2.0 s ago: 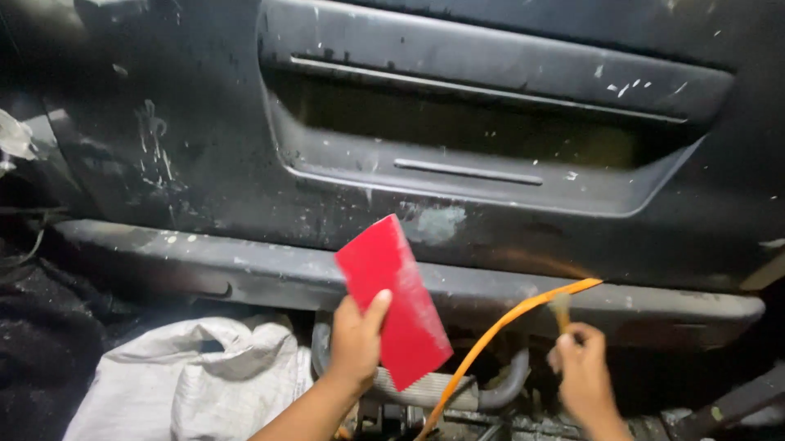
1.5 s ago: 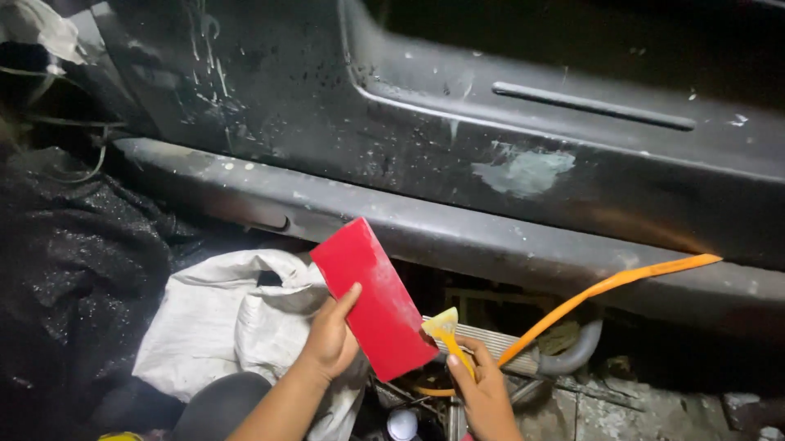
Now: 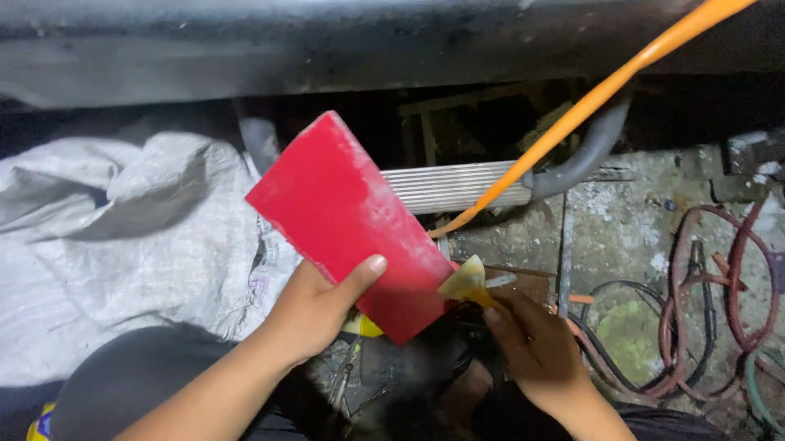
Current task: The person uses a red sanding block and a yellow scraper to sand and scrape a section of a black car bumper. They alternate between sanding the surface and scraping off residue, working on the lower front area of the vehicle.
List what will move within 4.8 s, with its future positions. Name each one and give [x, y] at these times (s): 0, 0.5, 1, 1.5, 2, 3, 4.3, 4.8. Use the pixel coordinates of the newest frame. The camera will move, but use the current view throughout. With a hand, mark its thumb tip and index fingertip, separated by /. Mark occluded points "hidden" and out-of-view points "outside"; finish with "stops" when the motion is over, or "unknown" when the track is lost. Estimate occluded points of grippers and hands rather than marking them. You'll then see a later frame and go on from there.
red flat sanding block: [352, 228] [337, 219] [237, 265] [284, 239] [227, 246] [306, 249] [326, 264] [376, 315]
yellow scraper: [471, 287] [457, 251] [410, 267] [445, 277] [442, 309] [436, 292] [419, 294] [422, 282]
left hand: [378, 256]/[385, 251] [372, 266]/[379, 258] [275, 291]/[284, 287] [310, 268]/[318, 248] [264, 283]/[283, 262] [331, 275]/[340, 256] [338, 279]/[352, 273] [387, 336]/[400, 313]
right hand: [491, 312]/[481, 299] [485, 280]/[469, 263] [443, 287]/[432, 265] [463, 299]/[457, 278] [466, 328]/[460, 304] [460, 314]/[452, 275] [439, 315]/[430, 275] [437, 302]/[432, 259]

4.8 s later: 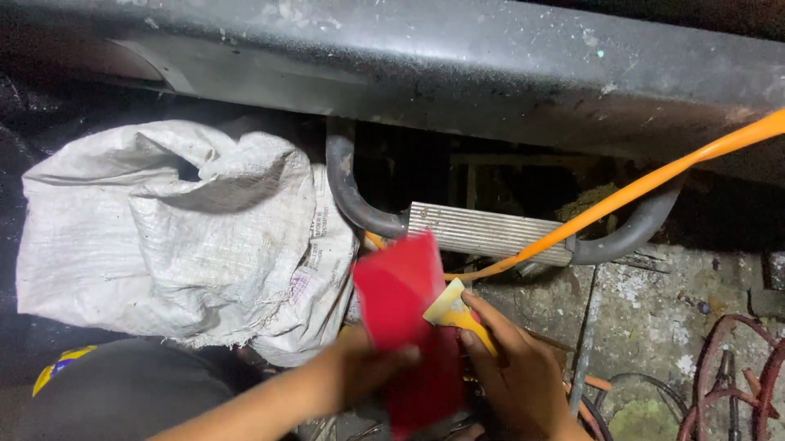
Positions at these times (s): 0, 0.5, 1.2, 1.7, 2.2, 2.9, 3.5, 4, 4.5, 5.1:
red flat sanding block: [408, 331] [440, 366] [414, 312] [362, 259] [360, 258] [395, 313] [405, 322] [412, 330] [359, 259] [403, 315]
yellow scraper: [455, 311] [527, 300] [505, 330] [470, 329] [464, 305] [443, 306] [433, 304] [438, 303] [454, 306] [444, 302]
left hand: [417, 352]/[429, 336] [403, 352]/[435, 333] [389, 300]/[432, 289] [369, 280]/[385, 285] [372, 282]/[389, 271] [414, 345]/[429, 318] unknown
right hand: [468, 332]/[468, 291] [506, 324]/[501, 332] [457, 358]/[461, 339] [466, 347]/[480, 326] [480, 325]/[472, 287] [458, 334]/[447, 297] [448, 335]/[439, 298] [457, 338]/[449, 293] [470, 332]/[465, 301] [461, 334]/[450, 299]

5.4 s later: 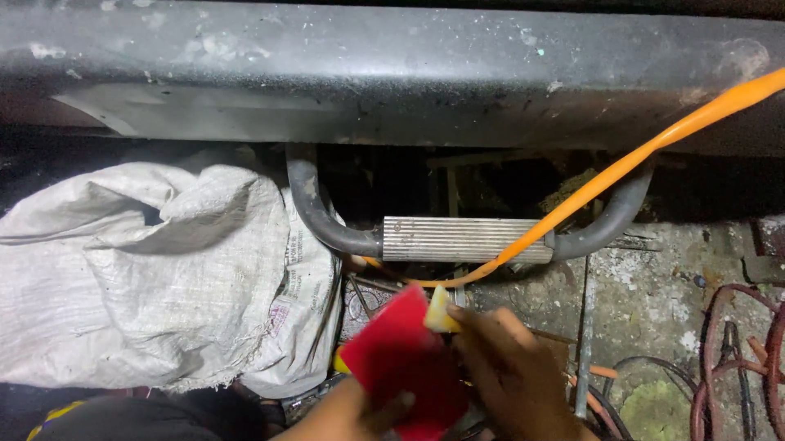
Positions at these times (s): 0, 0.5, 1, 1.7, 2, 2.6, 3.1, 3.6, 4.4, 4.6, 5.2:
red flat sanding block: [405, 361] [346, 304] [397, 357] [329, 294] [326, 293] [410, 371] [345, 297] [362, 310] [344, 291] [332, 290] [389, 332]
yellow scraper: [442, 314] [454, 322] [437, 325] [442, 320] [433, 311] [436, 312] [430, 316] [429, 313] [432, 311] [431, 313] [442, 290]
left hand: [409, 386]/[423, 359] [360, 330]/[378, 316] [402, 395]/[418, 368] [346, 319]/[361, 298] [334, 320]/[357, 315] [412, 400]/[430, 389] [350, 314]/[368, 319] [376, 338]/[397, 321] [352, 314]/[375, 313] [340, 313]/[363, 305] [393, 356]/[399, 352]
right hand: [463, 338]/[450, 307] [467, 336]/[461, 326] [452, 337]/[452, 332] [460, 351]/[452, 322] [452, 357]/[440, 322] [460, 359]/[445, 321] [454, 353]/[439, 320] [449, 349]/[436, 318] [458, 346]/[442, 317] [455, 349]/[442, 316] [466, 329]/[454, 298]

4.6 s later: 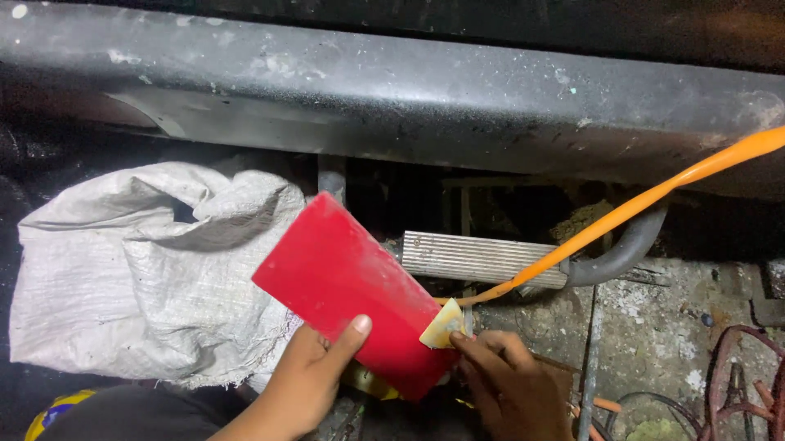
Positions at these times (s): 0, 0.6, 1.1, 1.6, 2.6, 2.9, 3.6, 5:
red flat sanding block: [356, 296] [404, 343] [354, 292] [392, 321] [406, 342] [323, 270] [325, 272] [309, 259]
yellow scraper: [445, 327] [460, 306] [442, 317] [470, 312] [466, 306] [441, 321] [451, 313] [435, 312]
left hand: [363, 319]/[383, 313] [408, 367]/[412, 364] [361, 316]/[386, 311] [393, 341]/[416, 328] [408, 365]/[428, 354] [330, 296]/[351, 289] [337, 305]/[357, 291] [322, 286]/[342, 279]
right hand: [467, 365]/[456, 331] [481, 344]/[471, 314] [460, 352]/[450, 318] [497, 335]/[479, 326] [482, 334]/[479, 298] [461, 349]/[448, 312] [476, 334]/[452, 320] [452, 345]/[447, 316]

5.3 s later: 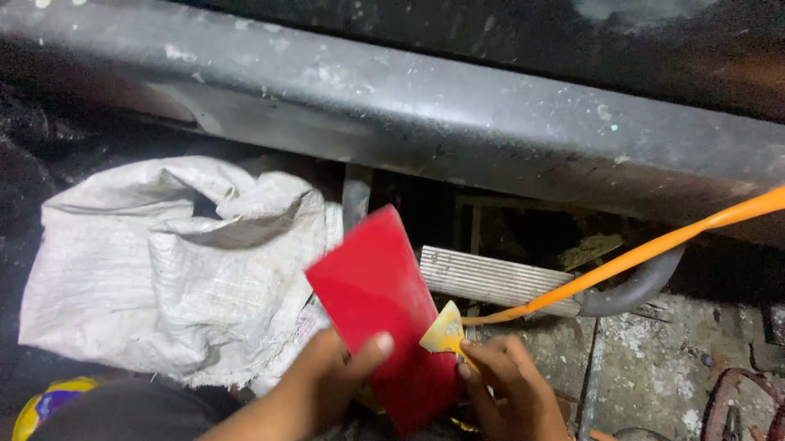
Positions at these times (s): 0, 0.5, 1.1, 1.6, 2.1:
red flat sanding block: [385, 316] [420, 365] [377, 308] [408, 350] [421, 360]
yellow scraper: [448, 334] [492, 323] [462, 339] [462, 345] [490, 314]
left hand: [385, 342]/[396, 340] [421, 384]/[421, 398] [391, 331]/[411, 320] [422, 382]/[432, 361] [428, 381]/[448, 391]
right hand: [463, 374]/[464, 341] [504, 352]/[496, 330] [473, 358]/[468, 346] [473, 361]/[467, 358] [512, 349]/[503, 315]

